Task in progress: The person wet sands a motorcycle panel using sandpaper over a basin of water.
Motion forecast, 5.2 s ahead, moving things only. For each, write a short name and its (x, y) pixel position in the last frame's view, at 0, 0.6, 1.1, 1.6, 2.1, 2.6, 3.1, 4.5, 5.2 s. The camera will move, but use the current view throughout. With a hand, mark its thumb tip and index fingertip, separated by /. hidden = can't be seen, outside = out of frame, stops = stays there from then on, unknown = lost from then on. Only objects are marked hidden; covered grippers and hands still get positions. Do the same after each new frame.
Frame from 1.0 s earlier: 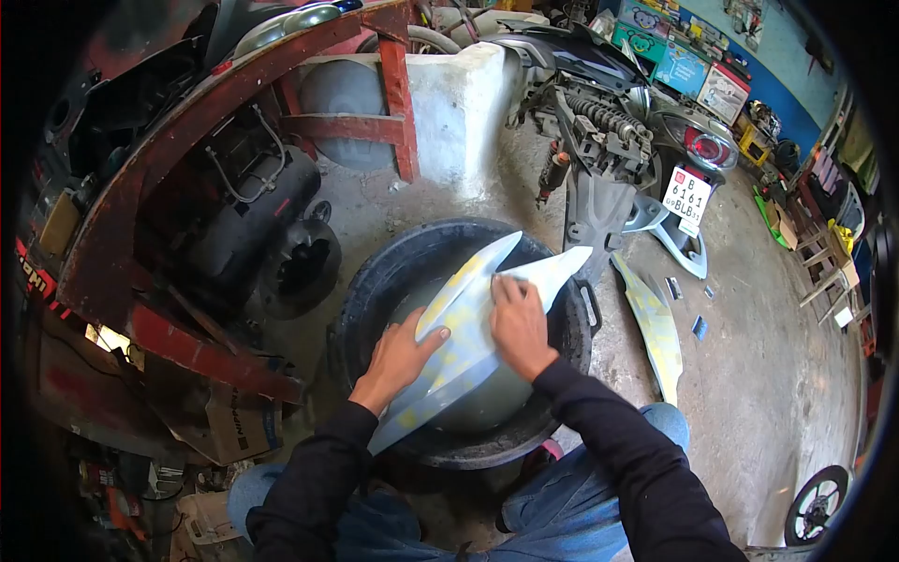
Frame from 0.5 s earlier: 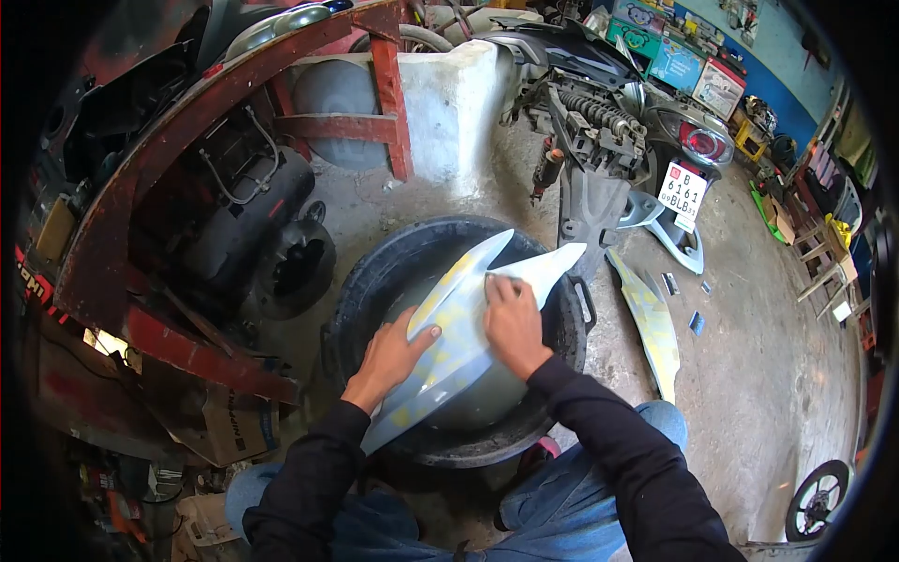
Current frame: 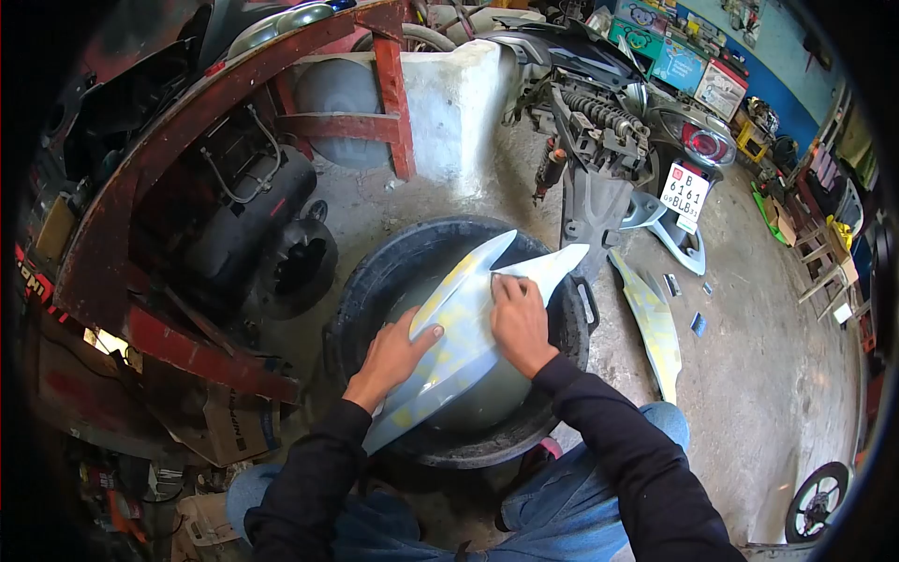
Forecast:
small dark sandpaper piece: (507, 278) (479, 298) (474, 293) (474, 293) (466, 294) (459, 301) (457, 304) (512, 269) (494, 290)
left hand: (436, 328)/(420, 310) (434, 327)/(417, 308) (435, 326)/(415, 308) (435, 328)/(418, 309) (435, 328)/(418, 310) (436, 329)/(419, 310) (436, 328)/(420, 309) (423, 322)/(407, 302) (413, 321)/(392, 297)
right hand: (497, 304)/(498, 273) (476, 334)/(472, 302) (477, 321)/(472, 292) (470, 325)/(465, 297) (465, 322)/(458, 300) (473, 317)/(465, 305) (469, 321)/(460, 311) (531, 260)/(511, 255) (488, 300)/(483, 283)

